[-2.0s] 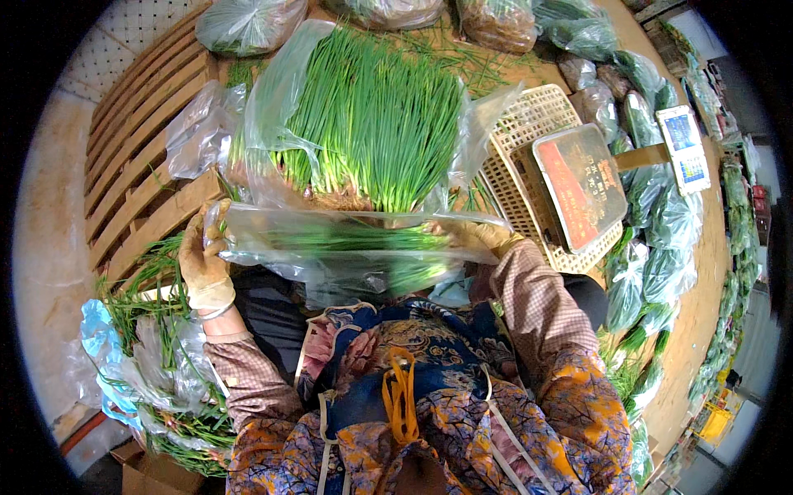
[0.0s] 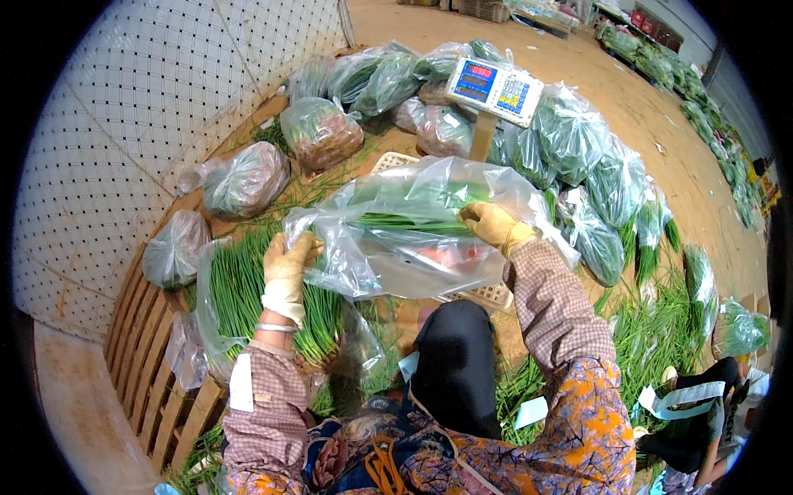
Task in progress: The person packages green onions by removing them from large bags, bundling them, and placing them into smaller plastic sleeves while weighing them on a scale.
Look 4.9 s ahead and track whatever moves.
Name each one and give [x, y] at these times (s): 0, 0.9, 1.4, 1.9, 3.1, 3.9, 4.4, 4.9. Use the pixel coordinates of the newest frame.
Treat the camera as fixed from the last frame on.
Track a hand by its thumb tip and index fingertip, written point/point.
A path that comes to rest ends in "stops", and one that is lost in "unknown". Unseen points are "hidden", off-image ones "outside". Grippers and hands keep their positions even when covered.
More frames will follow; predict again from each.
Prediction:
clear plastic bag: [415, 231] [418, 229] [408, 215] [415, 215] [410, 221] [414, 220] [424, 232] [429, 231]
left hand: [310, 232]/[310, 230] [307, 198]/[306, 169] [306, 198]/[310, 172] [302, 196]/[303, 168] [298, 214]/[297, 182] [300, 219]/[298, 188] [307, 228]/[305, 199] [315, 227]/[313, 198]
right hand: [469, 221]/[461, 207] [464, 218]/[460, 212] [450, 202]/[453, 203] [466, 192]/[464, 192] [443, 205]/[444, 199] [477, 181]/[471, 184] [484, 187]/[481, 182] [489, 196]/[485, 198]

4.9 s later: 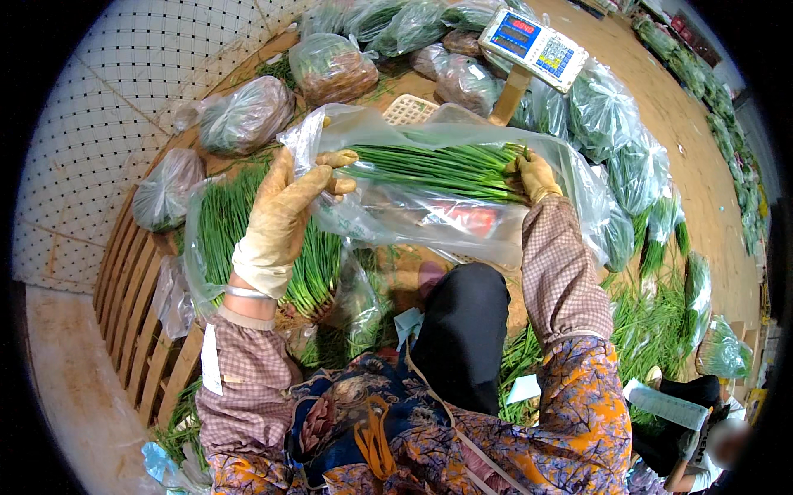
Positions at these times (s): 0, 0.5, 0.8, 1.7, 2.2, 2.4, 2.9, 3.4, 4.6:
clear plastic bag: [444, 183] [439, 199] [452, 196] [436, 197] [436, 197] [436, 197] [436, 197] [436, 197] [447, 165]
bunch of green onions: hidden hidden hidden [304, 238] [274, 238] [238, 240] [233, 255] [238, 264] [450, 158]
left hand: [325, 165]/[325, 130] [321, 199]/[327, 174] [325, 233]/[330, 208] [198, 290]/[204, 278] [219, 289]/[228, 279] [262, 294]/[273, 285] [293, 318]/[298, 297] [280, 321]/[286, 308] [300, 130]/[310, 130]
right hand: [515, 156]/[509, 158] [437, 339]/[415, 334] [397, 334]/[371, 316] [325, 309]/[344, 291] [324, 270]/[322, 271] [291, 287]/[293, 261] [293, 311]/[301, 281] [284, 337]/[293, 298] [511, 147]/[514, 132]

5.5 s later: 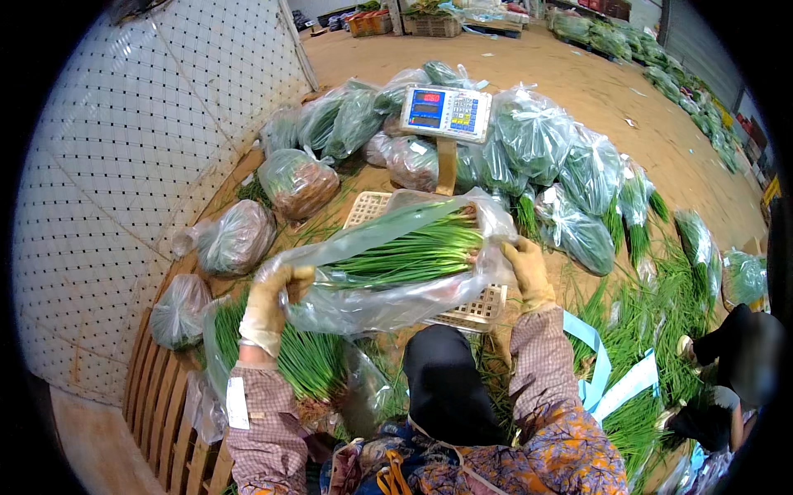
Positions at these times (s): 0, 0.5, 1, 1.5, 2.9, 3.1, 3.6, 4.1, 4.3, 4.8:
clear plastic bag: [396, 262] [416, 244] [414, 256] [401, 262] [392, 267] stops
bunch of green onions: [406, 250] [417, 246] [411, 255] [398, 264] [391, 265] stops
white label sticker: [237, 402] [237, 402] [237, 402] [237, 402] [237, 402] [331, 389] [340, 394] [361, 356] [411, 283] [451, 262]
left hand: [290, 264]/[301, 259] [423, 221]/[441, 228] [376, 243]/[379, 244] [372, 222]/[377, 226] [407, 328]/[408, 304] [413, 328]/[414, 305] [418, 330]/[419, 307] [417, 326]/[418, 304] [408, 343]/[410, 326] [372, 395]/[369, 384]
right hand: [505, 242]/[514, 223] [422, 224]/[424, 224] [498, 233]/[487, 231] [472, 274]/[461, 265] [347, 357]/[324, 347] [343, 382]/[304, 380] [334, 397]/[320, 388] [367, 334]/[365, 332] [435, 265]/[429, 261] [470, 248]/[467, 242]

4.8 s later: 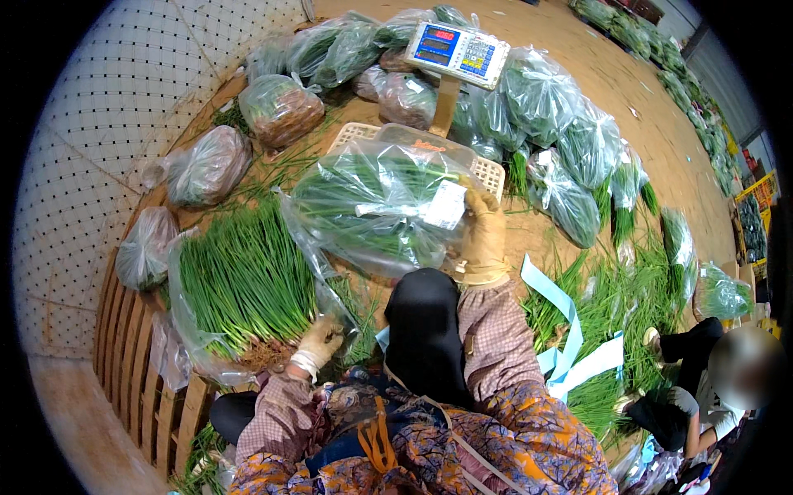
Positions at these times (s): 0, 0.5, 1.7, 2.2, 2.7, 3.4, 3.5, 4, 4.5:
clear plastic bag: [382, 208] [373, 206] [381, 209] [378, 210] [386, 206] [294, 300] [274, 347] outside hidden
bunch of green onions: [379, 204] [373, 201] [382, 206] [379, 205] [384, 204] [299, 308] [282, 357] [296, 22] hidden
left hand: [341, 340]/[338, 327] [331, 383]/[329, 375] [336, 381]/[333, 375] [335, 382]/[331, 374] [337, 379]/[334, 372] [234, 344]/[224, 329] [225, 380]/[215, 358] [174, 128]/[195, 106] [374, 357]/[371, 353]
right hand: [467, 192]/[464, 186] [447, 188]/[468, 168] [482, 196]/[469, 199] [469, 169]/[468, 168] [402, 214]/[404, 208] [332, 274]/[308, 259] [299, 291]/[275, 277] outside [346, 280]/[335, 275]

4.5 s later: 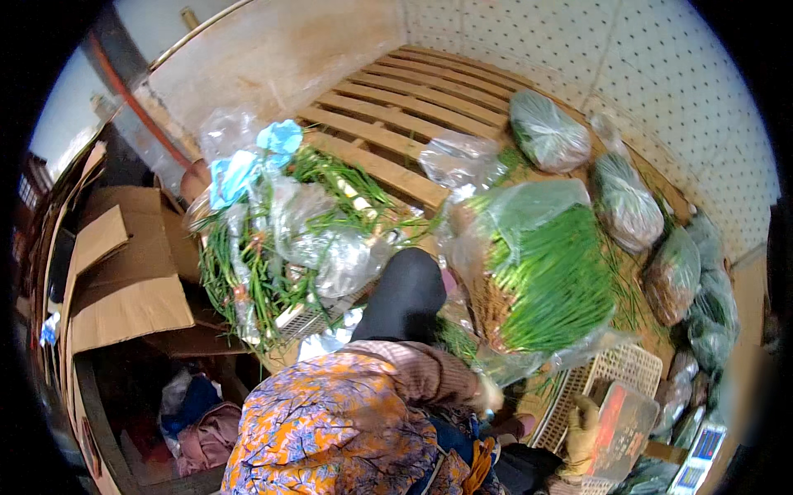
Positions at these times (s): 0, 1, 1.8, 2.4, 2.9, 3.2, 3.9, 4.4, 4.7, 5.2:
clear plastic bag: hidden hidden hidden hidden [461, 159] [465, 161] [546, 169] [561, 369] [504, 373] [534, 372]
white plastic scrap: hidden hidden hidden hidden hidden hidden [549, 179] [537, 375] [590, 450] outside
left hand: [485, 414]/[486, 408] [485, 398]/[482, 390] [521, 392]/[523, 389] [491, 221]/[488, 219] [443, 183]/[437, 170] [455, 183]/[447, 170] [526, 157]/[526, 135] [507, 360]/[505, 366] [501, 330]/[505, 326] [510, 359]/[511, 356]
right hand: [578, 413]/[583, 403] [511, 409]/[515, 407] [495, 421]/[498, 420] [479, 398]/[484, 395] [469, 407]/[471, 406] [470, 400]/[467, 401] [495, 385]/[500, 379] [539, 381]/[540, 376] [585, 458]/[588, 449] outside

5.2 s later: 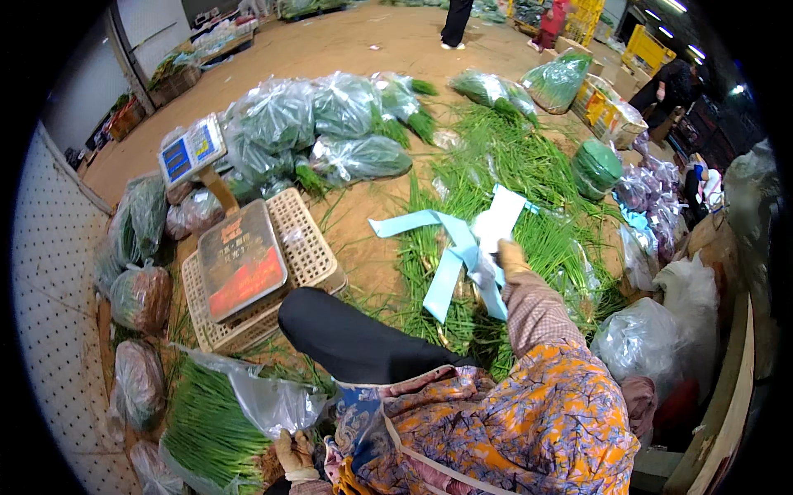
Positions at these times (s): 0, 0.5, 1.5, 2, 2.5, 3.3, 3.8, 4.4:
clear plastic bag: [279, 402] [271, 392] [299, 421] [297, 415] [268, 383] [274, 401] [273, 403] [282, 404]
left hand: [293, 424]/[293, 421] [261, 440]/[244, 427] [305, 442]/[299, 431] [303, 440]/[305, 438] [293, 419]/[296, 418] [275, 432]/[276, 424] [251, 453]/[241, 452] [231, 404]/[204, 402]
right hand: [512, 241]/[507, 249] [300, 342]/[292, 345] [289, 366]/[297, 392] [298, 390]/[301, 390] [283, 423]/[290, 419] [291, 418]/[292, 415] [260, 345]/[258, 346] [236, 365]/[228, 357]

